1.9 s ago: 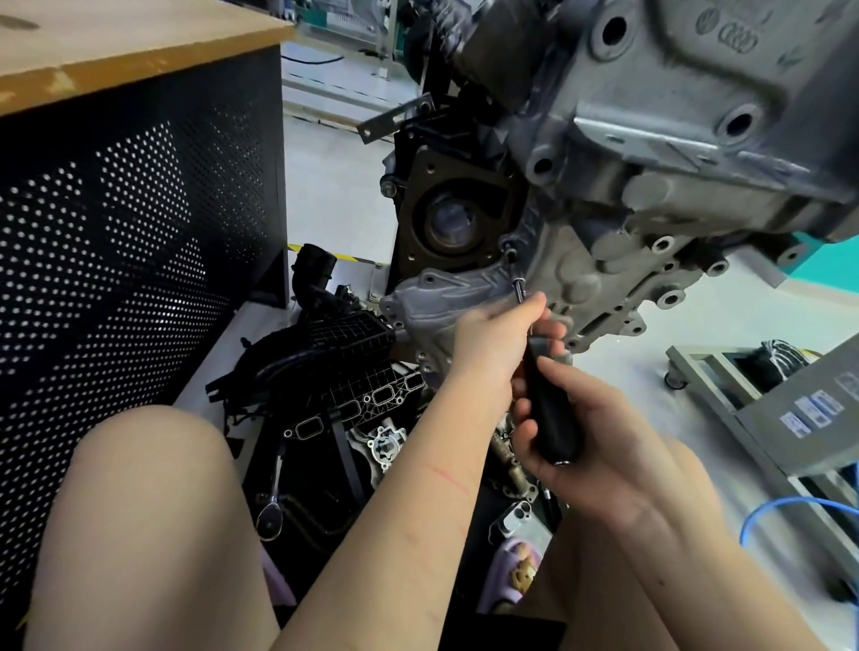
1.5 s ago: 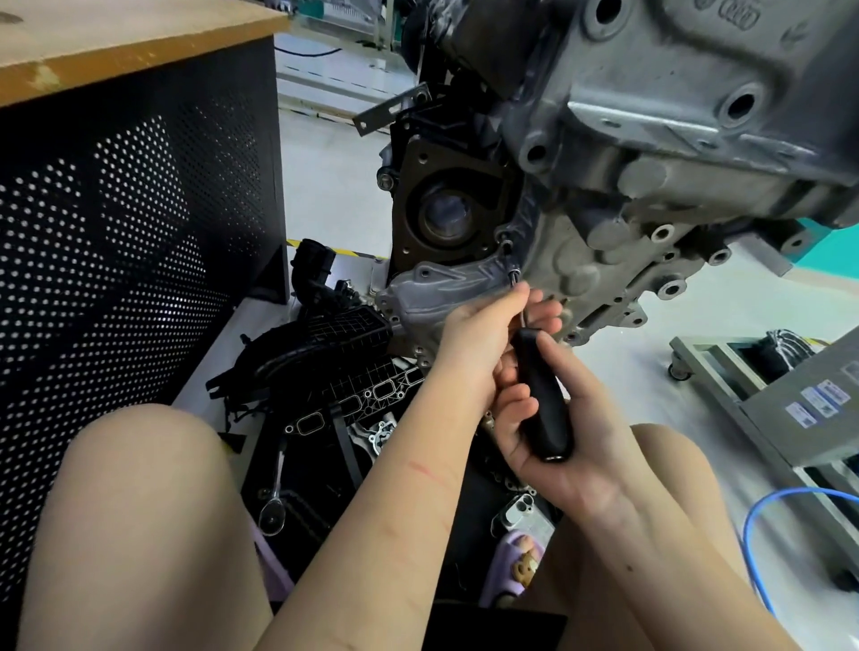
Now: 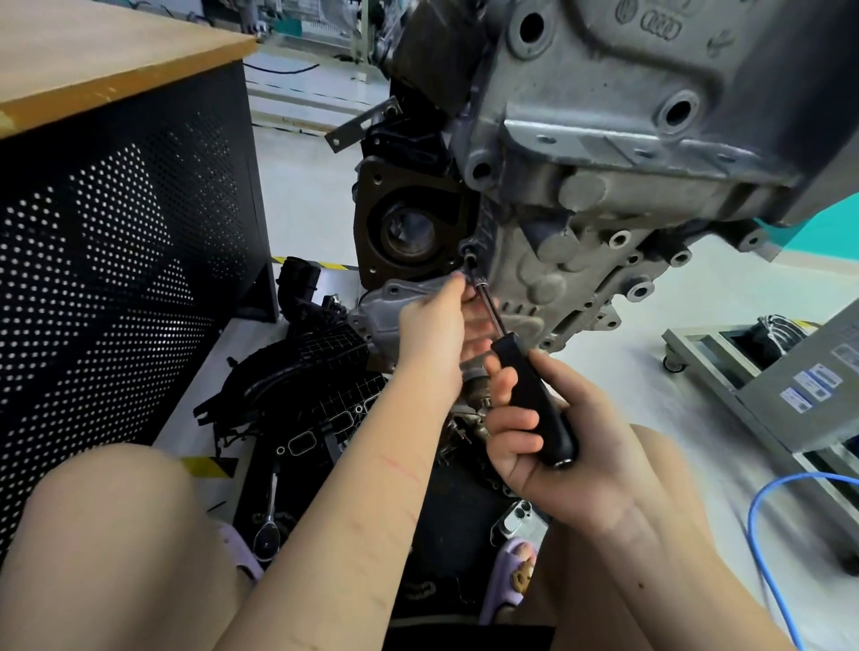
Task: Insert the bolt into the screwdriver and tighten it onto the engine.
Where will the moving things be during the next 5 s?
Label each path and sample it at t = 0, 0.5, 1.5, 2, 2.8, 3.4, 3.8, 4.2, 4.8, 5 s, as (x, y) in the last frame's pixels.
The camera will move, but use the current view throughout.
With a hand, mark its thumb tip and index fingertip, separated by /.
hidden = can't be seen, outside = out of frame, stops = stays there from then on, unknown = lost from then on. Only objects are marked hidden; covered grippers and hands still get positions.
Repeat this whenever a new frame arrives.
black-handled screwdriver: (515, 362) (523, 365) (539, 396) (439, 358) outside outside outside outside outside outside
left hand: (462, 270)/(481, 290) (461, 251)/(469, 258) (440, 238)/(449, 249) (262, 200)/(300, 207) outside outside unknown
right hand: (520, 352)/(482, 361) (532, 359)/(496, 364) (550, 394)/(516, 401) (496, 371)/(407, 376) outside outside outside outside outside outside

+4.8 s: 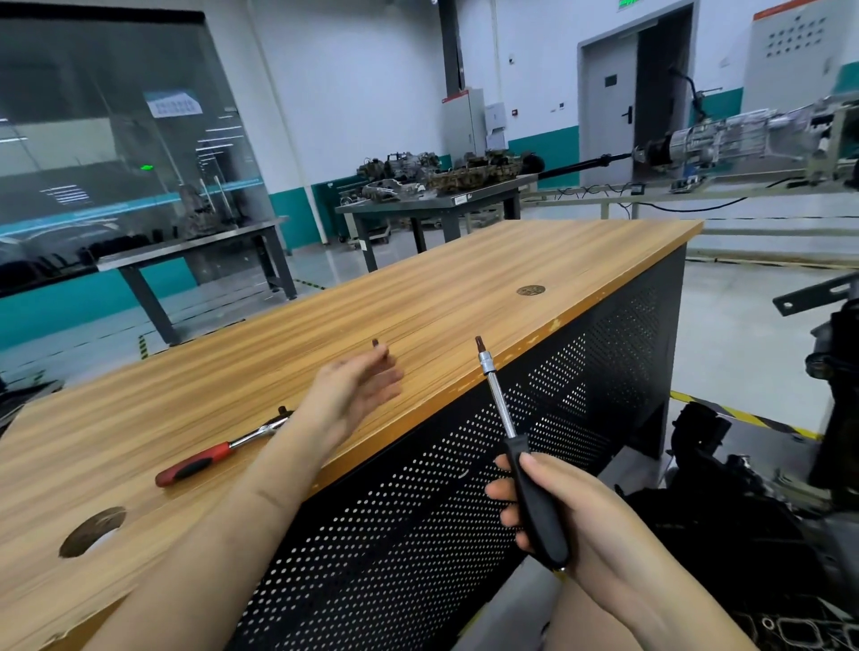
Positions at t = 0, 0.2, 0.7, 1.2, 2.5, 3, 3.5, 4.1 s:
black-handled screwdriver: (518, 451) (517, 468) (528, 474) (532, 483) outside outside outside outside
small metal bolt: (376, 344) (439, 347) (477, 356) (473, 359) (851, 517) outside outside outside
left hand: (389, 353)/(395, 355) (444, 342)/(452, 347) (482, 349)/(492, 360) (483, 359)/(494, 370) outside outside outside outside
right hand: (517, 465)/(487, 472) (511, 477)/(488, 489) (527, 490)/(496, 501) (524, 488)/(503, 504) outside (835, 646)/outside outside outside

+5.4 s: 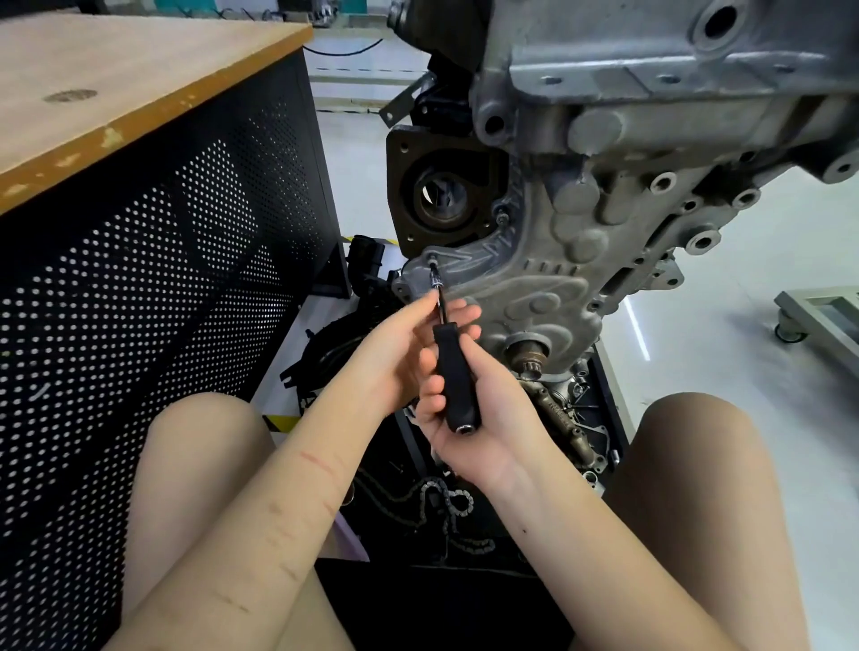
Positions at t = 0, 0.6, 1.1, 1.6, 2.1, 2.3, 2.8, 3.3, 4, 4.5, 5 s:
black-handled screwdriver: (450, 349) (449, 353) (439, 355) (432, 352) (443, 355) (440, 371) (336, 321) (37, 227) outside outside outside
left hand: (440, 293)/(466, 307) (454, 296)/(460, 323) (449, 292)/(449, 334) (444, 298)/(453, 320) (433, 296)/(450, 316) (422, 288)/(446, 310) (306, 228)/(325, 245) outside outside outside outside
right hand: (450, 329)/(422, 337) (448, 344)/(419, 348) (420, 344)/(406, 353) (443, 337)/(404, 352) (437, 359)/(418, 371) (436, 376)/(412, 387) (341, 314)/(292, 350) (24, 240)/outside outside outside outside

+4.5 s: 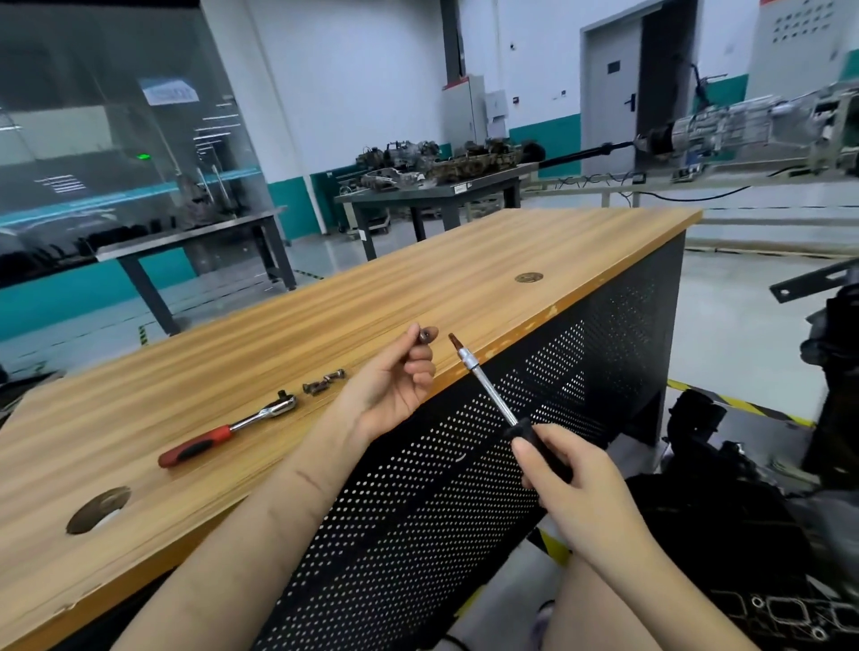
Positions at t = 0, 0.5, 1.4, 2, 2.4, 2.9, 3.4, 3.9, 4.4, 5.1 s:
black-handled screwdriver: (517, 424) (517, 432) (615, 467) (773, 609) outside outside outside outside outside outside
small metal bolt: (425, 336) (439, 342) (538, 382) (681, 475) (783, 540) (794, 545) (805, 551) (818, 557) (819, 557) (825, 560)
left hand: (435, 325)/(439, 336) (440, 329)/(451, 351) (539, 363)/(552, 386) (753, 464)/(752, 470) (796, 553)/(784, 546) (826, 562)/(825, 558) (813, 552)/(827, 569) (811, 569)/(841, 600) (858, 615)/outside (830, 609)/outside
right hand: (509, 439)/(513, 469) (511, 443)/(521, 476) (605, 470)/(615, 479) (747, 605)/outside outside outside outside (828, 645)/outside (810, 641)/(796, 642) outside/(805, 646)

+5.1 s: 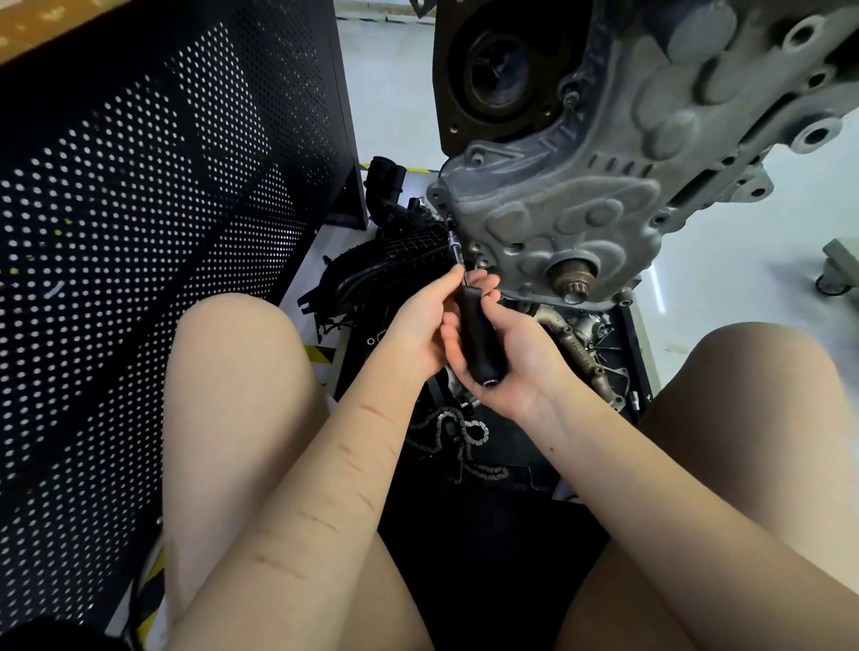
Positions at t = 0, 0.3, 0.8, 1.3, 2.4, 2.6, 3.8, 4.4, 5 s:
left hand: (460, 270)/(485, 280) (468, 265)/(485, 289) (461, 262)/(472, 279) (458, 258)/(475, 273) (459, 255)/(470, 266) (460, 257)/(470, 267) (450, 240)/(459, 247) (443, 231)/(455, 239) (450, 229)/(459, 234)
right hand: (476, 294)/(444, 304) (443, 314)/(440, 321) (460, 306)/(440, 317) (468, 293)/(445, 315) (461, 296)/(440, 323) (450, 306)/(448, 324) (457, 318)/(433, 336) stops

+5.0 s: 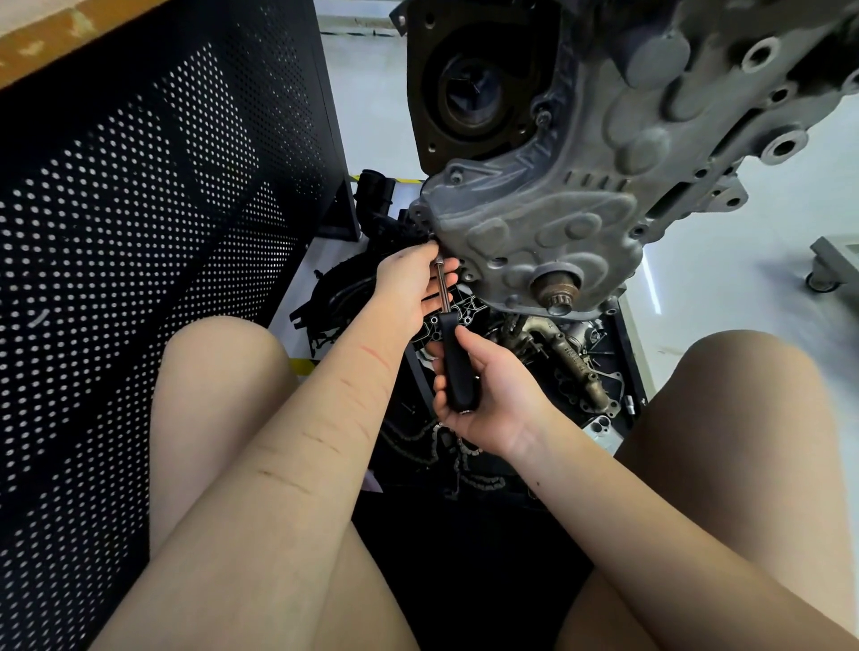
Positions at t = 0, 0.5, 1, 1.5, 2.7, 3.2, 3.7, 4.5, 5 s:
black-handled screwdriver: (450, 330) (447, 330) (450, 323) (451, 322) (451, 323) (456, 337) (359, 281) (62, 143) (124, 179)
left hand: (435, 245)/(443, 250) (432, 248)/(439, 244) (432, 241)/(443, 249) (444, 245)/(443, 254) (438, 249)/(440, 245) (430, 253)/(441, 256) (324, 183)/(339, 186) outside outside
right hand: (447, 330)/(421, 348) (442, 330)/(421, 349) (444, 316)/(437, 337) (437, 308)/(427, 334) (456, 315)/(431, 336) (451, 338)/(433, 359) (368, 285)/(335, 320) (50, 115)/outside (112, 156)/(62, 209)

